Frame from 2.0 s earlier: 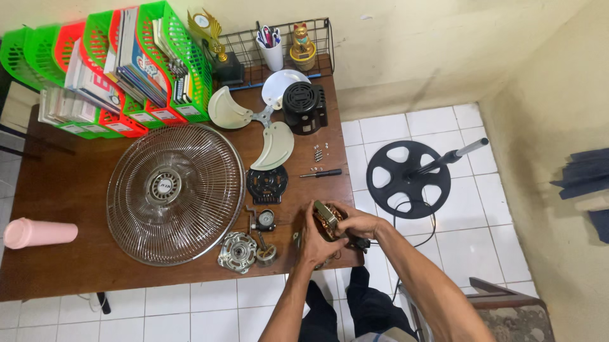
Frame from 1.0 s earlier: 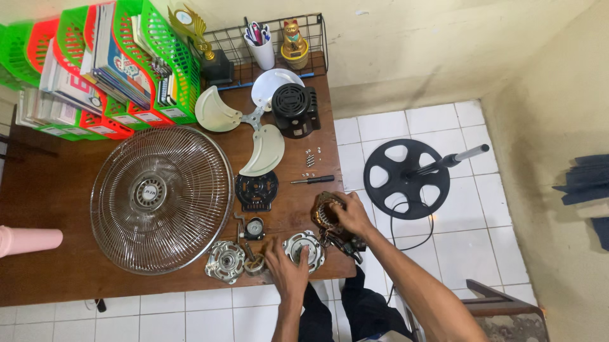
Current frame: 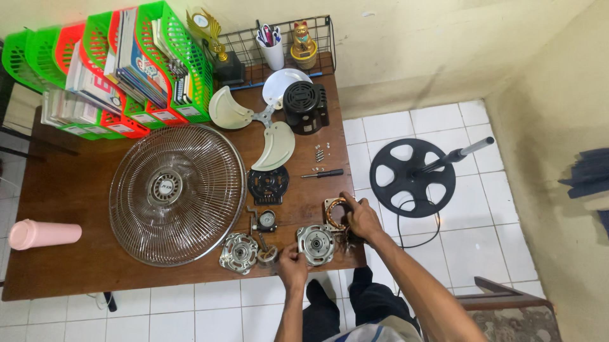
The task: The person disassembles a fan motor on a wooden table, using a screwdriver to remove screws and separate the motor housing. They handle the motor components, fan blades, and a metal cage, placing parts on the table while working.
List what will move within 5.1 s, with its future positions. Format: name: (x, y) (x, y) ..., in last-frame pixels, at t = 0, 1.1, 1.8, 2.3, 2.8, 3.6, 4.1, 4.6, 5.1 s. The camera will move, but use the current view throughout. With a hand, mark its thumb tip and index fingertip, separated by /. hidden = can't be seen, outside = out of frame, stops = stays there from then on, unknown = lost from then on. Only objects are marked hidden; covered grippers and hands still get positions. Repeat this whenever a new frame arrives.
round silver motor end cover: (316, 244) (310, 243) (310, 246) (309, 246) (309, 249) (304, 250) (315, 246) (349, 227) (355, 231)
left hand: (303, 253)/(299, 244) (296, 255)/(291, 242) (297, 257)/(289, 242) (296, 260)/(288, 246) (307, 267)/(296, 250) (299, 273)/(300, 265) (307, 261)/(299, 242) (335, 246)/(322, 237) (355, 244)/(337, 235)
right hand: (349, 213)/(344, 189) (346, 230)/(356, 204) (346, 234)/(356, 205) (338, 228)/(346, 202) (330, 265)/(329, 248) (313, 287)/(307, 266) (321, 259)/(329, 249) (363, 239)/(360, 231) (366, 247)/(358, 242)

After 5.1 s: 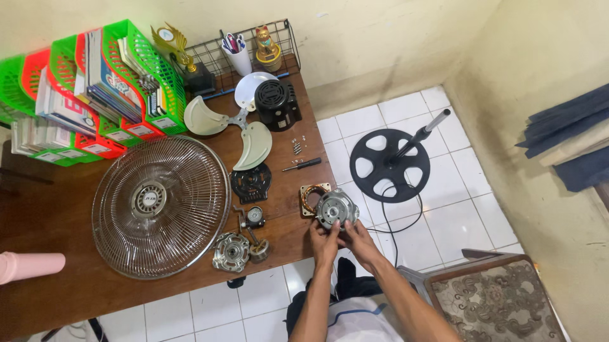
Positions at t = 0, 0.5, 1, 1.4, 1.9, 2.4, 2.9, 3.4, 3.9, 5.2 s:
round silver motor end cover: (336, 210) (335, 209) (332, 209) (331, 210) (320, 216) (307, 221) (294, 236) (291, 240) (290, 235) (296, 237)
left hand: (337, 221)/(321, 219) (331, 222)/(317, 220) (330, 222)/(319, 221) (327, 224)/(319, 220) (309, 218)/(307, 216) (305, 219)/(300, 216) (283, 233)/(285, 225) (284, 236)/(285, 226) (285, 240)/(285, 227) (280, 232)/(282, 226)
right hand: (348, 222)/(340, 220) (331, 218)/(347, 201) (344, 205)/(344, 195) (337, 230)/(344, 195) (327, 215)/(328, 224) (306, 241)/(303, 235) (309, 237)/(310, 226) (280, 218)/(302, 212) (286, 221)/(298, 215) (301, 212)/(305, 220)

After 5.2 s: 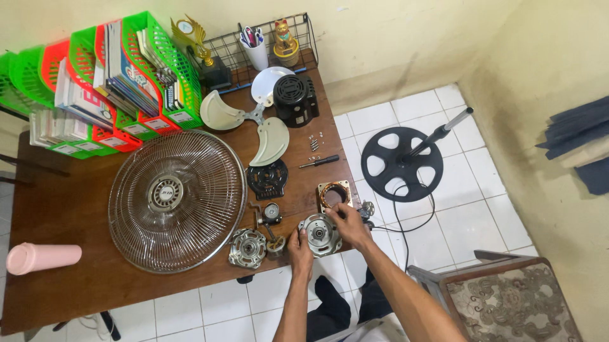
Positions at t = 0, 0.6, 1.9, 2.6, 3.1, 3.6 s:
left hand: (303, 229)/(304, 223) (305, 232)/(310, 225) (322, 253)/(310, 240) (312, 250)/(304, 240) (313, 248)/(304, 242) (318, 250)/(304, 243)
right hand: (326, 210)/(330, 218) (340, 208)/(341, 207) (348, 240)/(348, 248) (336, 247)/(336, 233) (336, 249)/(335, 230) (332, 256)/(334, 227)

